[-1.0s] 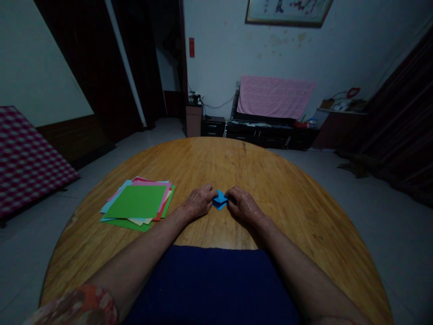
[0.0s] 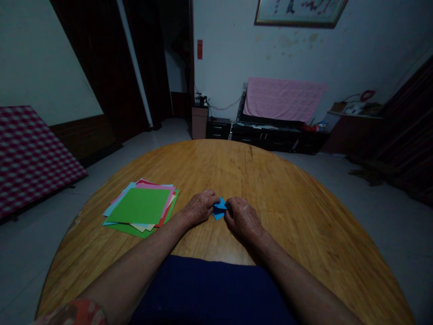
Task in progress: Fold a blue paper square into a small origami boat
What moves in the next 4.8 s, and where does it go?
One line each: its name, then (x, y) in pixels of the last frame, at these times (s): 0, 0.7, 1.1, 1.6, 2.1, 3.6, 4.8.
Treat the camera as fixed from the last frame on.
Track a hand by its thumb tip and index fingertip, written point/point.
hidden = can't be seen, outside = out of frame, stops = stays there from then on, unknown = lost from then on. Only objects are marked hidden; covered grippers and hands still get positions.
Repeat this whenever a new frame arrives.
blue folded origami paper: (219, 209) (222, 210) (222, 210) (223, 200) (227, 197) (228, 209) (223, 212)
left hand: (212, 205)/(217, 205) (214, 210)/(219, 208) (214, 206)/(220, 207) (213, 198)/(224, 193) (212, 201)/(221, 178) (225, 202)/(228, 203) (225, 202)/(226, 207)
right hand: (229, 211)/(228, 210) (240, 213)/(231, 209) (231, 211)/(228, 209) (231, 200)/(227, 201) (239, 195)/(233, 192) (231, 204)/(225, 202) (230, 202)/(226, 206)

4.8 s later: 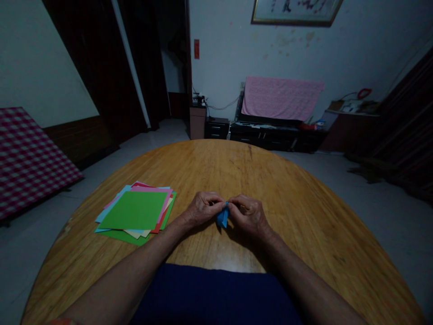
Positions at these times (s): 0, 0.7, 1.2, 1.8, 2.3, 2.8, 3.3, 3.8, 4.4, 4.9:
blue folded origami paper: (223, 215) (224, 204) (227, 200) (227, 202) (231, 203) (229, 209) (227, 213) (228, 214) stops
left hand: (225, 204)/(226, 210) (222, 201)/(221, 203) (218, 189)/(220, 203) (222, 199)/(224, 201) (224, 201)/(226, 202) (222, 201)/(220, 210) (221, 207)/(221, 207) (226, 221)/(228, 219) (229, 223)/(229, 225) (227, 220)/(227, 223)
right hand: (230, 205)/(226, 208) (235, 197)/(232, 199) (236, 194)/(231, 198) (235, 194)/(232, 193) (239, 192)/(235, 191) (234, 196)/(232, 200) (231, 201)/(228, 203) (231, 202)/(229, 201) (235, 208)/(230, 206) (237, 216)/(232, 210)

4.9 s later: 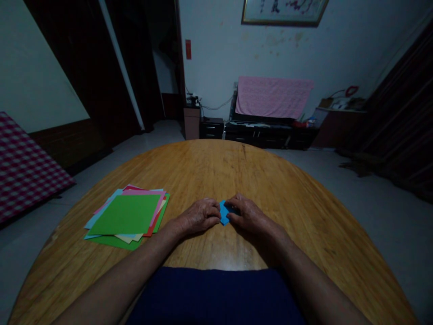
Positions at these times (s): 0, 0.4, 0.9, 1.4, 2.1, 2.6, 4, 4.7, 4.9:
left hand: (221, 219)/(221, 222) (222, 220)/(224, 222) (221, 220)/(222, 221) (221, 222)/(222, 223) (220, 218)/(218, 221) (217, 216)/(220, 213) (217, 212)/(222, 212) (219, 214)/(227, 210) (219, 214)/(227, 211)
right hand: (231, 214)/(226, 209) (233, 215)/(226, 210) (232, 219)/(226, 211) (229, 218)/(226, 218) (228, 217)/(226, 218) (226, 219)/(226, 215) (222, 223)/(222, 200) (228, 221)/(224, 208) (232, 219)/(229, 209)

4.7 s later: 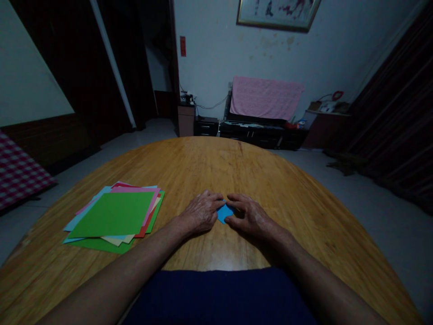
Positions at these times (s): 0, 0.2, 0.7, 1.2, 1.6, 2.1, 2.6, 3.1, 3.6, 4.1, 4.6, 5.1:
blue folded origami paper: (225, 213) (226, 212) (226, 212) (226, 212) (225, 212) (225, 212) (220, 210) (221, 211) (219, 210) (220, 209) stops
left hand: (218, 211)/(226, 207) (218, 211)/(226, 208) (219, 210)/(225, 210) (220, 209)/(225, 209) (220, 210)/(225, 210) (220, 210)/(224, 210) (209, 208)/(221, 200) (213, 203)/(221, 194) (210, 207)/(222, 202) (215, 201)/(219, 192) (213, 202)/(217, 197) (212, 200)/(213, 198)
right hand: (228, 218)/(223, 205) (232, 216)/(228, 206) (239, 216)/(230, 217) (241, 215)/(231, 216) (235, 215)/(227, 209) (237, 218)/(229, 212) (229, 214)/(225, 217) (230, 203)/(226, 206) (227, 213)/(224, 215) (228, 205)/(223, 202) (227, 203)/(222, 199) (226, 199)/(221, 196)

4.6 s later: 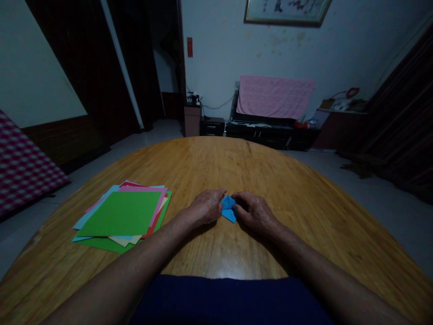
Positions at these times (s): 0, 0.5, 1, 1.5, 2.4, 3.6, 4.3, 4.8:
left hand: (222, 204)/(226, 199) (220, 201)/(222, 200) (222, 204)/(219, 204) (223, 203)/(223, 204) (226, 202)/(221, 208) (229, 201)/(223, 208) (229, 202)/(224, 211) (231, 204)/(231, 209)

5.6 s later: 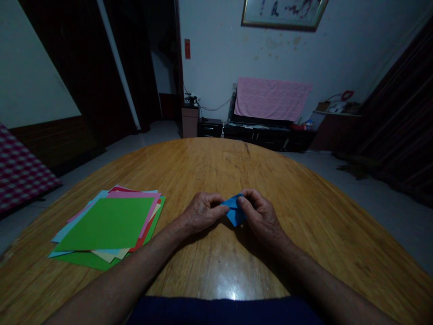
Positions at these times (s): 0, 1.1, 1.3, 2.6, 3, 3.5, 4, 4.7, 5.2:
left hand: (229, 209)/(228, 214) (228, 205)/(230, 202) (231, 206)/(230, 207) (227, 198)/(227, 203) (225, 197)/(225, 201) (224, 196)/(223, 200) (229, 201)/(230, 206) (235, 212)/(233, 209) (229, 213)/(232, 200)
right hand: (239, 198)/(239, 199) (240, 198)/(240, 199) (233, 202)/(233, 202) (229, 208)/(232, 215) (231, 206)/(235, 216) (236, 205)/(237, 219) (229, 210)/(232, 218) (231, 210)/(238, 218) (231, 211)/(239, 220)

